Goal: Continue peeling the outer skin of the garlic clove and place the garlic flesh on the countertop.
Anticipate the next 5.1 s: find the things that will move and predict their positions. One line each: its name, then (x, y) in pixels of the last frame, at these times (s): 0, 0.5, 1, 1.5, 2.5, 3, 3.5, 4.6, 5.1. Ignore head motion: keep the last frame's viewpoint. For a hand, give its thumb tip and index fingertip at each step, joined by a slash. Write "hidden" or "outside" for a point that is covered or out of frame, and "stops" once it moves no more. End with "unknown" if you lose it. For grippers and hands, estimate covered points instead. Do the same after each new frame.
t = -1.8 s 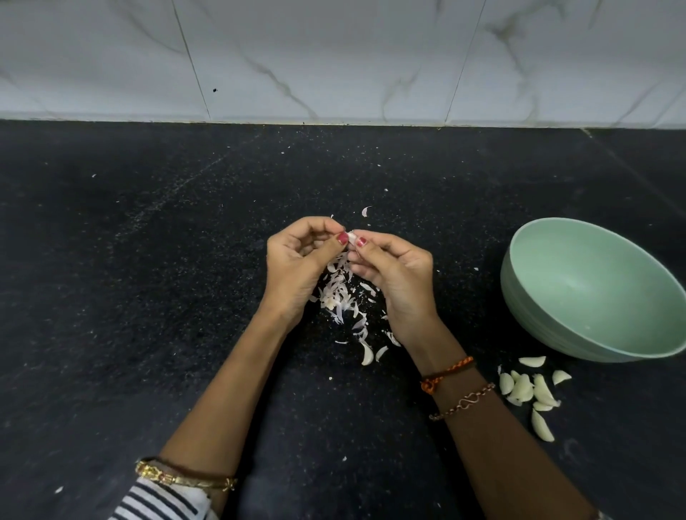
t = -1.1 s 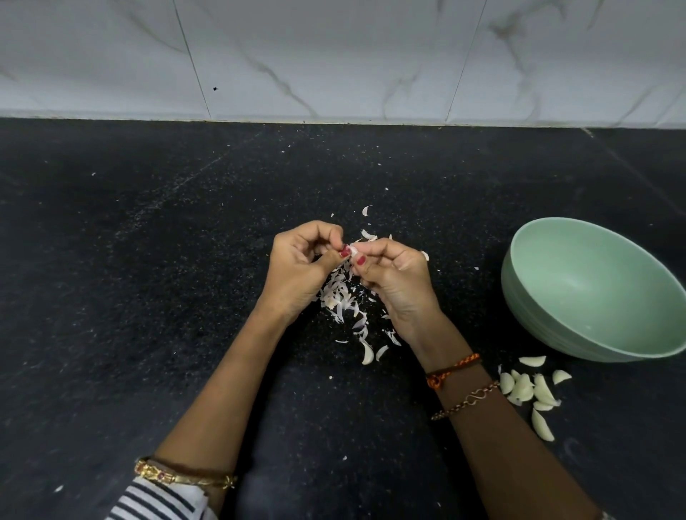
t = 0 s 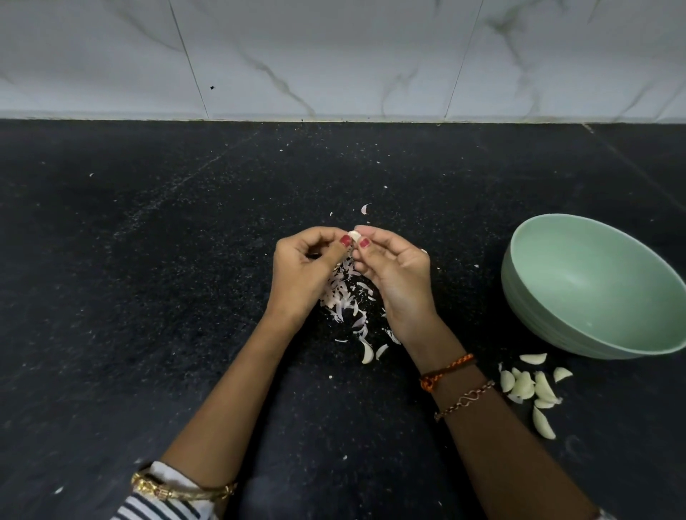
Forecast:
garlic clove: (355, 237) (349, 243) (352, 244) (365, 234) (357, 249) (354, 251) (355, 249) (351, 252) (367, 234)
left hand: (349, 236)/(355, 234) (342, 241)/(349, 243) (347, 242)/(352, 247) (340, 229)/(334, 271) (348, 249)/(356, 244) (352, 249)/(353, 248) (356, 234)/(354, 239) (345, 255)/(345, 262) (338, 240)/(342, 250)
right hand: (354, 242)/(352, 227) (351, 247)/(345, 234) (351, 249)/(346, 237) (366, 235)/(356, 226) (367, 241)/(361, 244) (365, 244)/(356, 244) (360, 239)/(355, 239) (358, 243)/(362, 256) (365, 231)/(362, 238)

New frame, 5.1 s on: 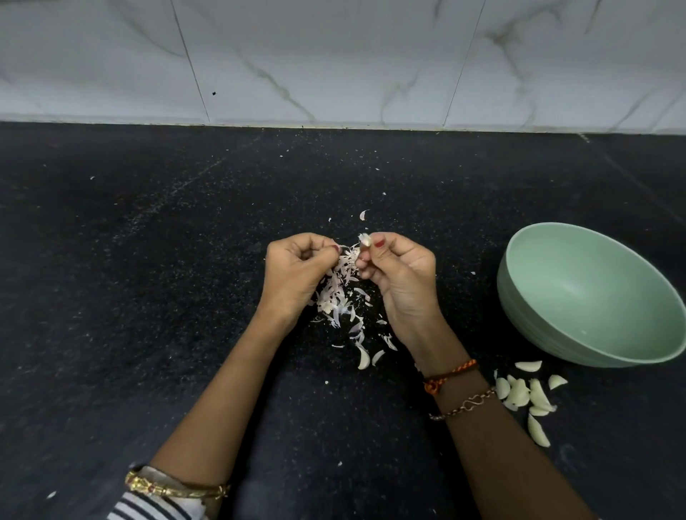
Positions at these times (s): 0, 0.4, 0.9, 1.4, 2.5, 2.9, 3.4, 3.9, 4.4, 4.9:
garlic clove: (364, 240) (358, 252) (362, 251) (332, 236) (356, 249) (356, 250) (356, 250) (355, 252) (365, 246) (365, 243)
left hand: (336, 246)/(340, 256) (362, 251)/(357, 242) (356, 246)/(356, 241) (327, 225)/(340, 228) (358, 245)/(356, 251) (360, 247)/(354, 256) (356, 245)/(354, 262) (358, 252)/(359, 246) (328, 232)/(336, 239) (334, 238)/(341, 235)
right hand: (362, 238)/(360, 244) (364, 243)/(360, 249) (368, 241)/(357, 258) (365, 246)/(358, 242) (355, 246)/(346, 246) (356, 247)/(347, 250) (357, 247)/(349, 252) (355, 247)/(345, 256) (371, 239)/(360, 244) (373, 236)/(366, 239)

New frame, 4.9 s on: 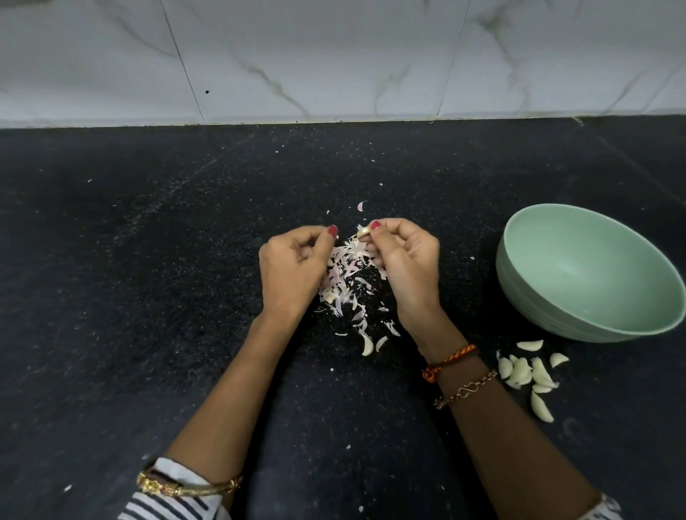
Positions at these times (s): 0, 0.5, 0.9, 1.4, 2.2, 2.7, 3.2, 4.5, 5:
garlic clove: (363, 232) (458, 330) (507, 383) stops
small pinkish garlic clove: hidden hidden hidden hidden hidden hidden (357, 245) (343, 227) (374, 205)
left hand: (333, 228)/(339, 225) (373, 269)/(390, 240) (357, 276)/(370, 271) (308, 256)/(321, 223) (286, 249)/(300, 229) (320, 238)/(336, 218) (326, 238)/(330, 232) (338, 231)/(337, 221) (340, 227)/(340, 213)
right hand: (371, 225)/(364, 227) (470, 325)/(463, 326) (549, 373)/(541, 348) (420, 315)/(399, 293) (359, 236)/(348, 220) (380, 257)/(381, 232) (353, 243)/(352, 231) (361, 219)/(351, 229) (367, 216)/(368, 204)

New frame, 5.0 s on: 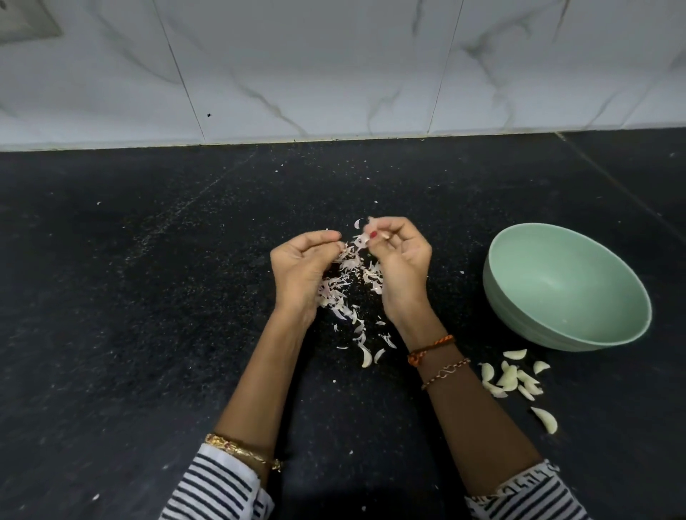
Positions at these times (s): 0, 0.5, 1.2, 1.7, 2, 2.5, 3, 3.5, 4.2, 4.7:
small pinkish garlic clove: (370, 227) (354, 246) (350, 247) (359, 237) (355, 242) (363, 243) (361, 244) (360, 245) (339, 235) (344, 240)
left hand: (339, 247)/(339, 236) (349, 248)/(356, 245) (345, 254)/(346, 265) (339, 242)/(327, 276) (353, 240)/(354, 236) (354, 236)/(363, 253) (352, 239)/(357, 248) (351, 242)/(361, 249) (332, 231)/(338, 230) (335, 234)/(347, 247)
right hand: (364, 237)/(365, 228) (359, 246)/(351, 240) (353, 247)/(347, 245) (354, 243)/(350, 232) (356, 243)/(349, 242) (372, 230)/(366, 259) (367, 224)/(369, 262) (366, 231)/(357, 262) (343, 241)/(339, 232) (348, 240)/(343, 236)

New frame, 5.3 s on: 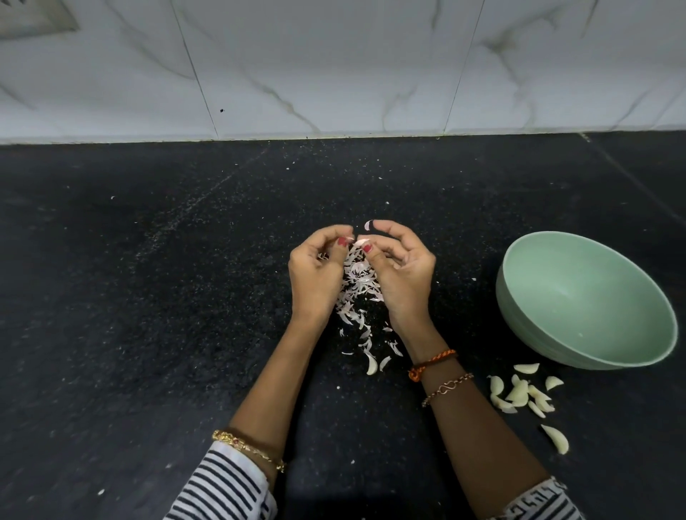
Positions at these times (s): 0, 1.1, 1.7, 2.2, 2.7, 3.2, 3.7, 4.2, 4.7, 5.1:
small pinkish garlic clove: (361, 242) (358, 252) (359, 246) (365, 243) (368, 249) (470, 353) hidden hidden hidden hidden
slender curved garlic clove: (372, 365) (372, 365) (372, 365) (372, 365) (372, 365) (372, 365) (372, 365) (368, 347) (375, 289) (376, 260)
left hand: (344, 238)/(353, 227) (360, 252)/(358, 258) (351, 244)/(353, 250) (352, 239)/(355, 242) (349, 230)/(341, 219) (369, 312)/(377, 297) (321, 311)/(347, 291) (320, 307)/(338, 283) (361, 285)/(369, 276) (372, 261)/(376, 259)
right hand: (363, 243)/(371, 223) (356, 252)/(354, 246) (358, 242)/(353, 242) (366, 238)/(363, 239) (380, 239)/(374, 234) (471, 352)/(468, 339) (510, 392)/(499, 369) (367, 346)/(370, 340) (379, 290)/(377, 286) (379, 252)/(378, 251)

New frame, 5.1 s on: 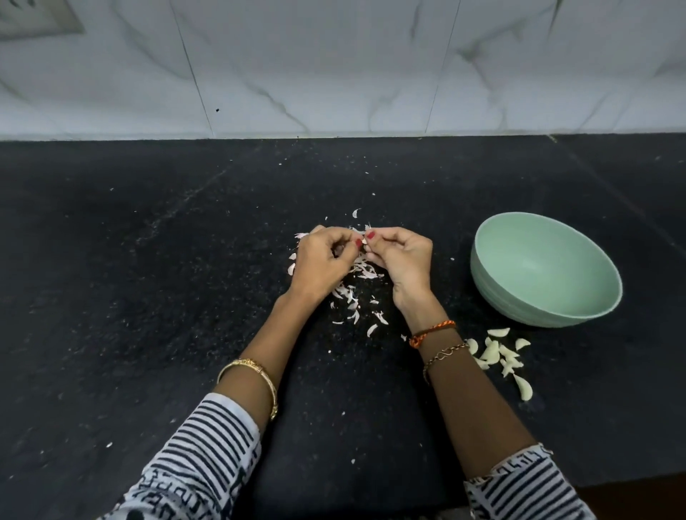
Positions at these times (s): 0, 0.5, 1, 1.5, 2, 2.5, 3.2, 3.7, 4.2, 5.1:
left hand: (359, 240)/(363, 240) (355, 238)/(359, 247) (357, 239)/(354, 225) (358, 235)/(351, 235) (367, 235)/(351, 228) (347, 229)/(327, 214) (360, 241)/(365, 245) (361, 249)/(363, 254) (364, 256)/(366, 268) (352, 232)/(351, 232)
right hand: (365, 233)/(365, 232) (361, 233)/(362, 233) (362, 231)/(362, 232) (363, 230)/(362, 237) (365, 231)/(365, 236) (360, 241)/(366, 246) (362, 235)/(360, 234) (359, 239)/(361, 239) (355, 248)/(356, 249) (356, 234)/(354, 228)

